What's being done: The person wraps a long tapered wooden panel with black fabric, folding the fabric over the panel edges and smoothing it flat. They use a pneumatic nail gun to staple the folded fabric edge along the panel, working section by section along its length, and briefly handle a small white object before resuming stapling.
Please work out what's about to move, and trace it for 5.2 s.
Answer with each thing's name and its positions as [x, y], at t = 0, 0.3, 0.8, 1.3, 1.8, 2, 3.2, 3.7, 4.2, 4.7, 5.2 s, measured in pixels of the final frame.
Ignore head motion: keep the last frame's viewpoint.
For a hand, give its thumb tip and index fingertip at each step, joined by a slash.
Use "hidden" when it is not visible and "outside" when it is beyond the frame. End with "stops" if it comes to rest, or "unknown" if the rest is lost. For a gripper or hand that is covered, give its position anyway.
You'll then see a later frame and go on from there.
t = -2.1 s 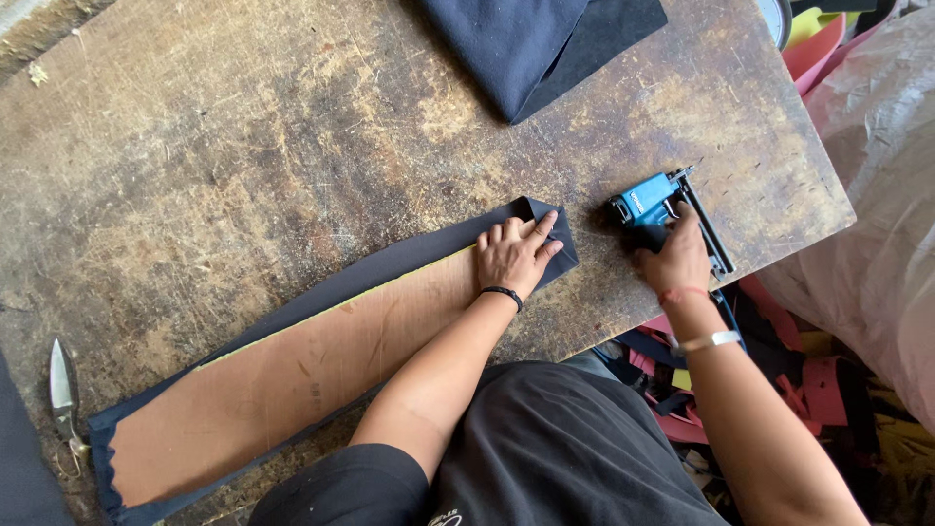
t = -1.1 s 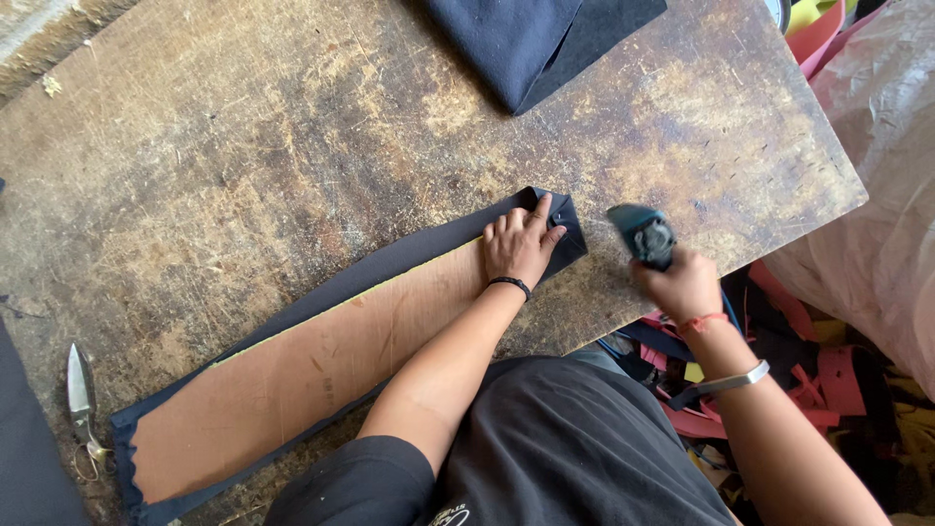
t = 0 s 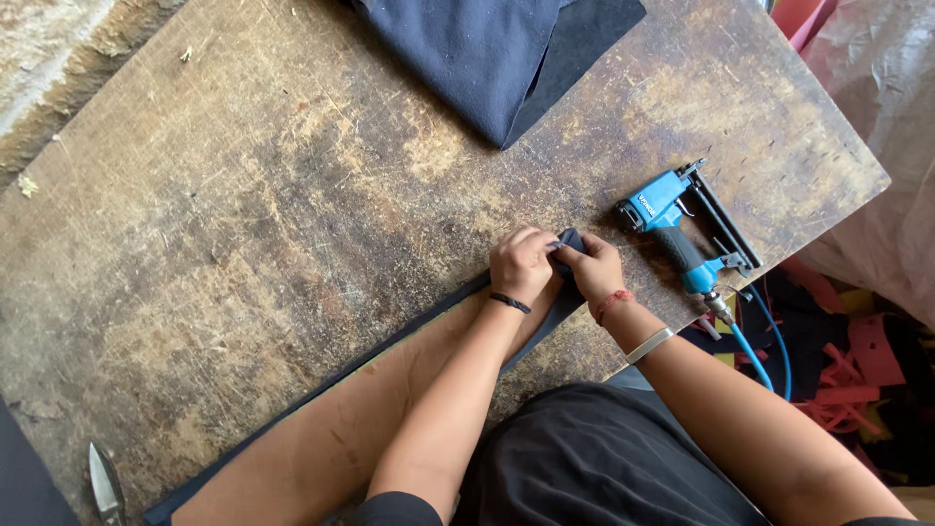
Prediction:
long wooden panel wrapped in dark fabric: [365, 413] [364, 412] [354, 414] [345, 419] [344, 421] [344, 421] [335, 392] [317, 385] [345, 391] [349, 398] [353, 389]
blue pneumatic staple gun: [681, 229] [681, 229] [681, 211] [620, 260] [613, 245] [616, 241] [565, 266] [421, 350] [428, 394] [473, 423] [437, 413]
left hand: [542, 241]/[552, 237] [554, 260]/[561, 247] [566, 278]/[565, 243] [572, 269]/[569, 239] [575, 267]/[574, 237] [577, 268]/[576, 237] [460, 295]/[463, 278] [353, 434]/[338, 425] [377, 428]/[372, 429] [376, 427]/[366, 431] [369, 417]/[361, 423]
right hand: [560, 251]/[562, 243] [578, 249]/[572, 219] [648, 245]/[684, 188] [609, 272]/[621, 277] [601, 253]/[618, 261] [604, 250]/[621, 258] [562, 274]/[578, 277] [442, 341]/[454, 335] [446, 376]/[459, 373] [492, 425]/[504, 402] [468, 409]/[496, 402]

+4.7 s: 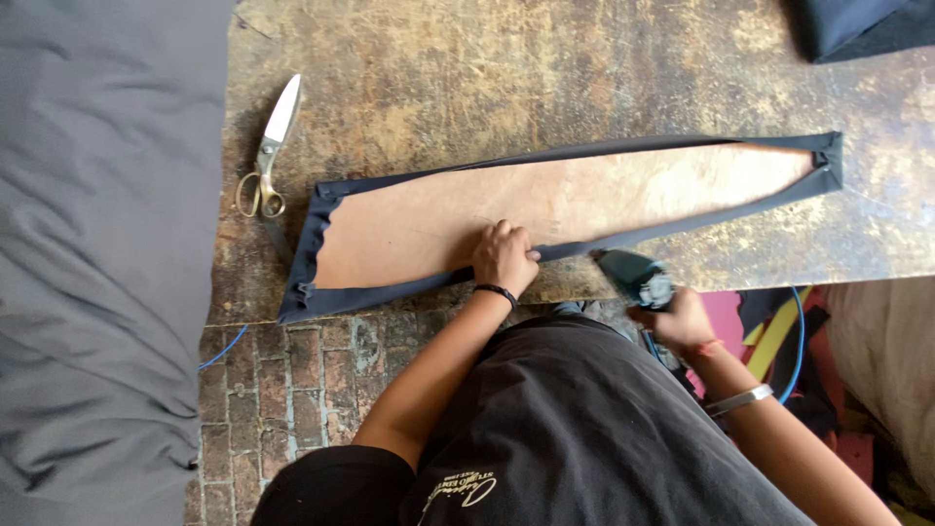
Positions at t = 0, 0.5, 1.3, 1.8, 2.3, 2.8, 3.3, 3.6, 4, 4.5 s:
long wooden panel wrapped in dark fabric: [548, 207] [548, 206] [550, 206] [561, 207] [542, 219] [585, 127] [596, 153] [600, 165] [606, 150] [603, 136]
blue pneumatic staple gun: [643, 285] [593, 272] [584, 261] [656, 280] [656, 255] [721, 171] [739, 166] stops
left hand: [534, 253]/[526, 252] [530, 244]/[522, 244] [533, 245]/[521, 242] [530, 228]/[518, 221] [538, 154]/[533, 157] [556, 164]/[541, 157] [605, 181]/[593, 103] [644, 153]/[620, 92] [661, 42]/[660, 42] [680, 51]/[683, 11]
right hand: [630, 308]/[641, 299] [594, 294]/[620, 303] [592, 289]/[609, 292] [641, 303]/[658, 300] [646, 284]/[660, 282] [682, 207]/[709, 167] [668, 107]/[649, 120] [725, 43]/[683, 66] [704, 56]/[679, 64] [687, 66]/[663, 71]

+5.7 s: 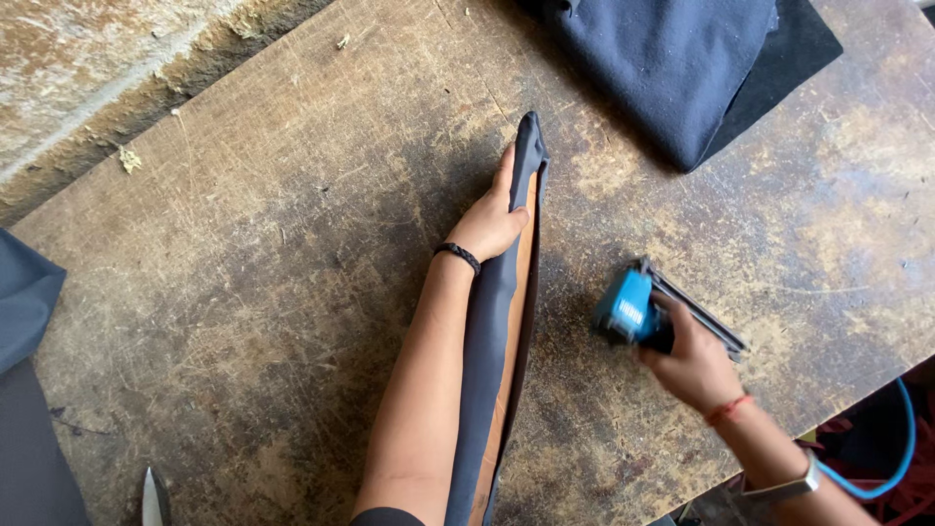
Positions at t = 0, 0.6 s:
blue pneumatic staple gun: [650, 314] [597, 159]
right hand: [634, 348]/[652, 297] [584, 190]/[608, 185]

